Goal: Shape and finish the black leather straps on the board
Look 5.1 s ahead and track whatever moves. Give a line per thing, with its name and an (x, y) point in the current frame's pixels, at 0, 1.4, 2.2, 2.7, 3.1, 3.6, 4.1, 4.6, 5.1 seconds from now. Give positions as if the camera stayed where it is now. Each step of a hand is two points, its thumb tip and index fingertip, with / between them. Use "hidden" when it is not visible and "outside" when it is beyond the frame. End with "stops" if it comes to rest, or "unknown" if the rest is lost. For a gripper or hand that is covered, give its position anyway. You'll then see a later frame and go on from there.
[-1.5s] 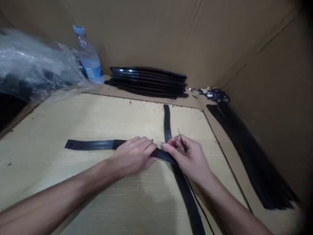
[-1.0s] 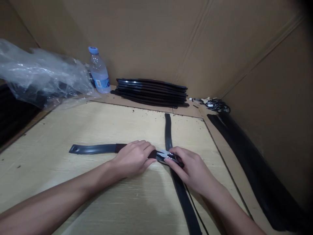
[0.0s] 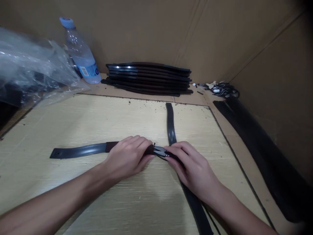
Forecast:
right hand: (171, 158)/(164, 149) (171, 159)/(164, 150) (172, 158)/(165, 150) (171, 158)/(165, 153) (169, 157)/(164, 154) (168, 156)/(161, 151) (172, 158)/(164, 150) (168, 158)/(165, 158) (168, 155)/(163, 152)

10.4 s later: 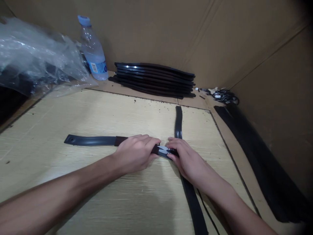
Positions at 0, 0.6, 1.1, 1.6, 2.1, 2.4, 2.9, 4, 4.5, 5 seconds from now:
black strap with cord-wrapped middle: (137, 144) (138, 144) (138, 144) (138, 144) (139, 145) (138, 144) (138, 144) (162, 134) (160, 135) (161, 139)
small thread snips: (170, 151) (166, 151) (167, 151) (169, 152) (170, 154) (177, 153) (197, 144) hidden hidden hidden
left hand: (158, 155)/(159, 143) (158, 156)/(161, 144) (157, 154)/(160, 141) (158, 155)/(159, 141) (159, 156)/(161, 144) (157, 155)/(159, 143) (159, 155)/(161, 147) (142, 137)/(141, 128) (141, 140)/(138, 129) (143, 143)/(143, 134)
right hand: (170, 155)/(166, 150) (165, 154)/(161, 149) (168, 156)/(161, 147) (175, 157)/(167, 151) (177, 160)/(168, 152) (185, 158)/(176, 152) (201, 147)/(197, 143) (191, 145)/(184, 136) (187, 145)/(181, 136) (188, 144)/(189, 143)

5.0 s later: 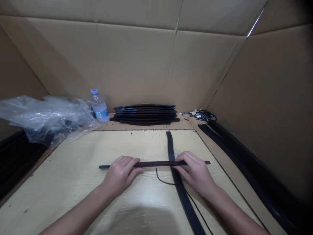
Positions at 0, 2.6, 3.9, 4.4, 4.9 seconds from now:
black strap with cord-wrapped middle: (155, 164) outside hidden hidden hidden
plain black leather strap: (179, 184) (179, 184) (174, 199) (172, 149) (181, 156)
small thread snips: hidden (183, 161) (192, 153) stops
thin black cord: (189, 195) (189, 195) (167, 201) (152, 203) (128, 188)
left hand: (141, 170)/(140, 162) outside (153, 165)/(154, 169) (136, 148)/(135, 146) (105, 130)/(101, 130)
right hand: (178, 164)/(177, 164) (179, 162)/(178, 153) (174, 173)/(169, 177) (163, 146)/(161, 138) (166, 148)/(165, 149)

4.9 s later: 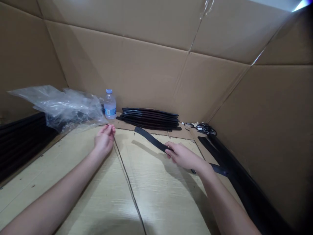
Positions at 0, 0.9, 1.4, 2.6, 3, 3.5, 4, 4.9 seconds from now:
plain black leather strap: (180, 159) (168, 156) (169, 165) (171, 164) (171, 164) (170, 164) (179, 159) (170, 154)
thin black cord: (128, 181) (160, 196) (157, 200) (157, 202) (157, 202) (157, 201) (152, 196) (157, 194)
left hand: (114, 126)/(110, 126) (149, 156)/(157, 154) (148, 161)/(148, 161) (147, 161)/(148, 161) (147, 161)/(149, 161) (147, 161)/(149, 162) (143, 152)/(147, 154) (151, 149)/(150, 151)
right hand: (167, 151)/(166, 152) (161, 155)/(159, 158) (155, 163)/(152, 161) (154, 166)/(154, 157) (155, 160)/(157, 164) (154, 160)/(157, 163) (160, 151)/(162, 156) (159, 150)/(162, 155)

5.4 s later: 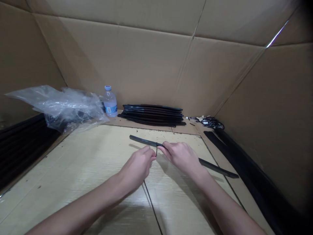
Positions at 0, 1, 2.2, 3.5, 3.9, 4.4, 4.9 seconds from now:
plain black leather strap: (182, 154) (172, 163) (170, 153) (164, 152) (169, 149) (183, 157) (182, 164)
thin black cord: (151, 201) (145, 202) (138, 192) (157, 195) (153, 198) (152, 201) (155, 207)
left hand: (153, 156)/(154, 162) (144, 151)/(147, 155) (138, 150)/(139, 147) (157, 153)/(156, 152) (154, 150)/(155, 152) (152, 155)/(157, 158) (151, 158)/(154, 158)
right hand: (161, 149)/(167, 152) (152, 162)/(156, 159) (163, 155)/(158, 148) (164, 156)/(160, 148) (163, 151)/(160, 145) (160, 152)/(161, 148) (158, 159)/(160, 158)

